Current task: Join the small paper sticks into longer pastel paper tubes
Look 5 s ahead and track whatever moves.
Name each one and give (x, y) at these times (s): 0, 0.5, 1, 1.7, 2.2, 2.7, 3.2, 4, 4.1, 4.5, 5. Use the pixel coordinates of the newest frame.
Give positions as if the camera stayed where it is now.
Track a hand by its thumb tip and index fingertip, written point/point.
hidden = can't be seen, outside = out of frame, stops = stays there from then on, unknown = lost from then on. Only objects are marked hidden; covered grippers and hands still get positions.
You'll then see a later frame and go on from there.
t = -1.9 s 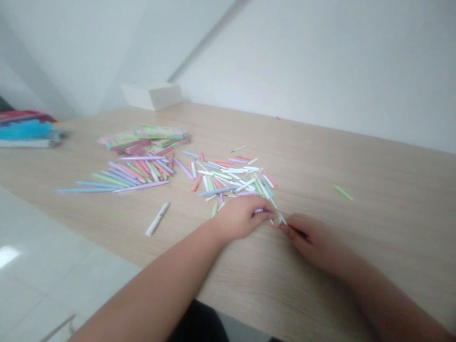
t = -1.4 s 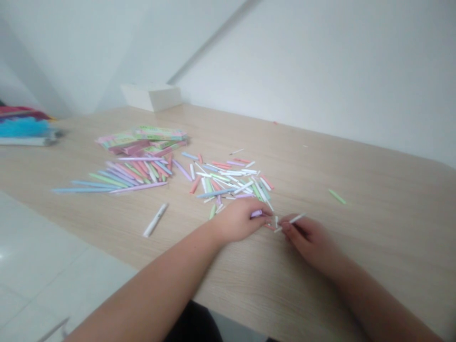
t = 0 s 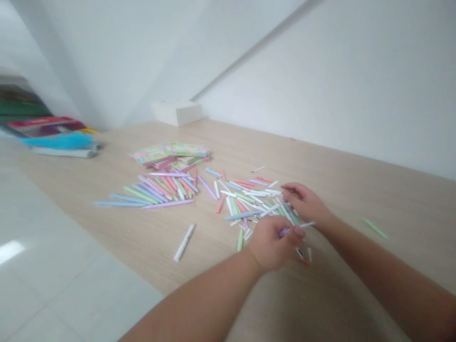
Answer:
purple tube barrel: (284, 232) (288, 233) (291, 234) (293, 247) (283, 229) (279, 227) (288, 240) (295, 251) (296, 255) stops
thin white refill stick: (305, 225) (309, 227) (314, 230) (311, 251) (303, 229) (297, 227) (307, 245) hidden hidden hidden hidden
purple tapered tube: hidden hidden hidden hidden hidden (282, 212) (338, 254) (319, 260) (318, 262) (319, 260) (315, 262)
right hand: (283, 191)/(280, 188) (238, 189)/(232, 186) (335, 245)/(315, 224) (314, 257)/(309, 253) (291, 228)/(283, 222) (280, 222)/(278, 220) (334, 257)/(333, 251) (319, 265)/(311, 257) (316, 265)/(309, 257) (319, 264)/(310, 256) (311, 263)/(302, 257)

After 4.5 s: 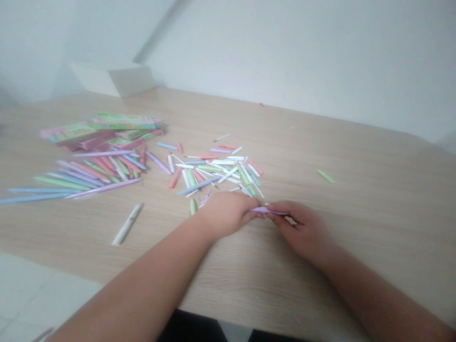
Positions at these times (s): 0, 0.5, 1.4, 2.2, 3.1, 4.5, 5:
purple tube barrel: (253, 210) (253, 213) (252, 211) (252, 207) (242, 183) (98, 157) (93, 150)
purple tapered tube: (271, 211) (269, 214) (267, 212) (267, 210) (262, 202) (116, 160) (111, 151)
left hand: (260, 213)/(254, 213) (256, 215)/(251, 214) (258, 214)/(251, 214) (263, 216)/(258, 209) (231, 165)/(247, 184) unknown
right hand: (271, 215)/(264, 209) (265, 215)/(258, 212) (270, 217)/(268, 210) (271, 211)/(271, 214) (267, 210)/(268, 212) (109, 160)/(124, 163) (102, 154)/(116, 153)

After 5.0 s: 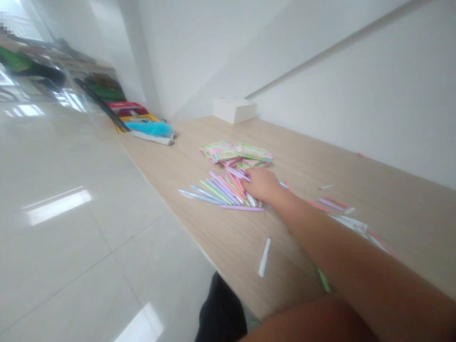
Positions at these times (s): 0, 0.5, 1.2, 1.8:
right hand: (243, 179)/(246, 179) (364, 215)/(357, 206) outside/(451, 275) (425, 277)/(408, 265)

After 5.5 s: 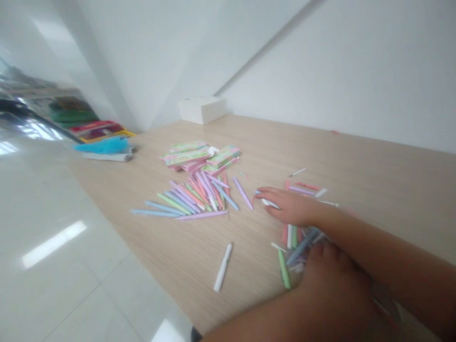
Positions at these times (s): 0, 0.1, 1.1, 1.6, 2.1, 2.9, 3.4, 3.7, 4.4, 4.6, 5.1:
pile of small pastel sticks: (303, 233) (307, 236) (307, 235) (323, 239) (345, 240) (345, 242) (345, 242) (342, 239) (352, 241) stops
short white stick: (279, 247) (279, 247) (279, 247) (279, 247) (279, 247) (282, 245) (289, 250) (292, 252) (287, 247) (286, 245) (282, 241)
right hand: (268, 207)/(255, 197) (276, 209)/(262, 200) (265, 212)/(252, 201) (296, 230)/(279, 225) (397, 276)/(377, 235) unknown

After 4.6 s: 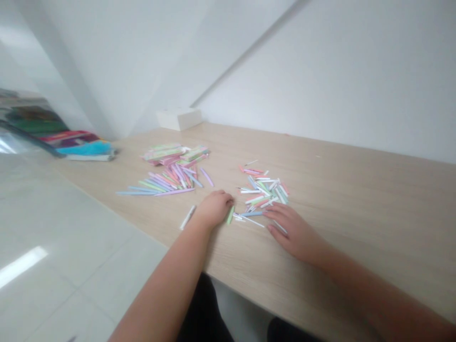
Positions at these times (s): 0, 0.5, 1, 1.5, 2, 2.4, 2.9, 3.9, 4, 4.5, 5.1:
short white stick: (228, 200) (226, 198) (241, 205) (260, 215) (284, 226) (283, 227) (283, 227) (283, 230) (283, 230) (283, 233) (290, 231)
left hand: (232, 202)/(233, 203) (225, 200)/(225, 199) (229, 200)/(226, 204) (243, 196)/(244, 198) (277, 225)/(282, 228) (275, 224)/(280, 227) (275, 223)/(279, 227) (276, 224)/(275, 235) (276, 224)/(275, 235) (283, 229)/(280, 240) (247, 213)/(241, 210)
right hand: (270, 226)/(260, 213) (228, 202)/(232, 204) (236, 197)/(236, 200) (288, 230)/(286, 231) (290, 230)/(288, 229) (289, 232)/(286, 230) (289, 233)/(286, 231) (290, 234)/(289, 235) (290, 234)/(289, 234) (284, 238)/(282, 240) (287, 236)/(284, 225)

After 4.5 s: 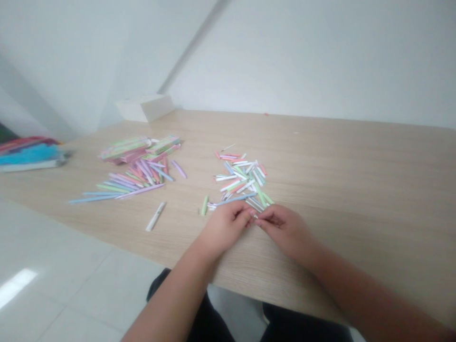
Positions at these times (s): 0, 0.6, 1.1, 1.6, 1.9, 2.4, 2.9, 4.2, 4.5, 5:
thick white pen tube: (156, 216) (156, 216) (189, 221) (240, 228) (240, 229) (228, 227) (216, 215) (224, 202) (226, 205) (220, 218)
short white stick: (255, 217) (263, 213) (266, 213) (270, 213) (269, 217) (265, 219) (261, 224) hidden hidden hidden
left hand: (254, 213)/(253, 224) (215, 202)/(212, 200) (167, 209)/(167, 210) (237, 217)/(233, 207) (233, 214)/(229, 208) (224, 210)/(224, 205) (212, 209)/(214, 205) (217, 211)/(216, 207) (220, 211)/(220, 207) (223, 211)/(221, 213)
right hand: (257, 222)/(256, 223) (260, 219)/(258, 209) (260, 217)/(266, 212) (263, 220)/(270, 211) (262, 225)/(269, 217) (259, 227)/(263, 219) (257, 231)/(259, 222) (259, 201)/(259, 203) (254, 203)/(254, 206) (267, 208)/(266, 208)

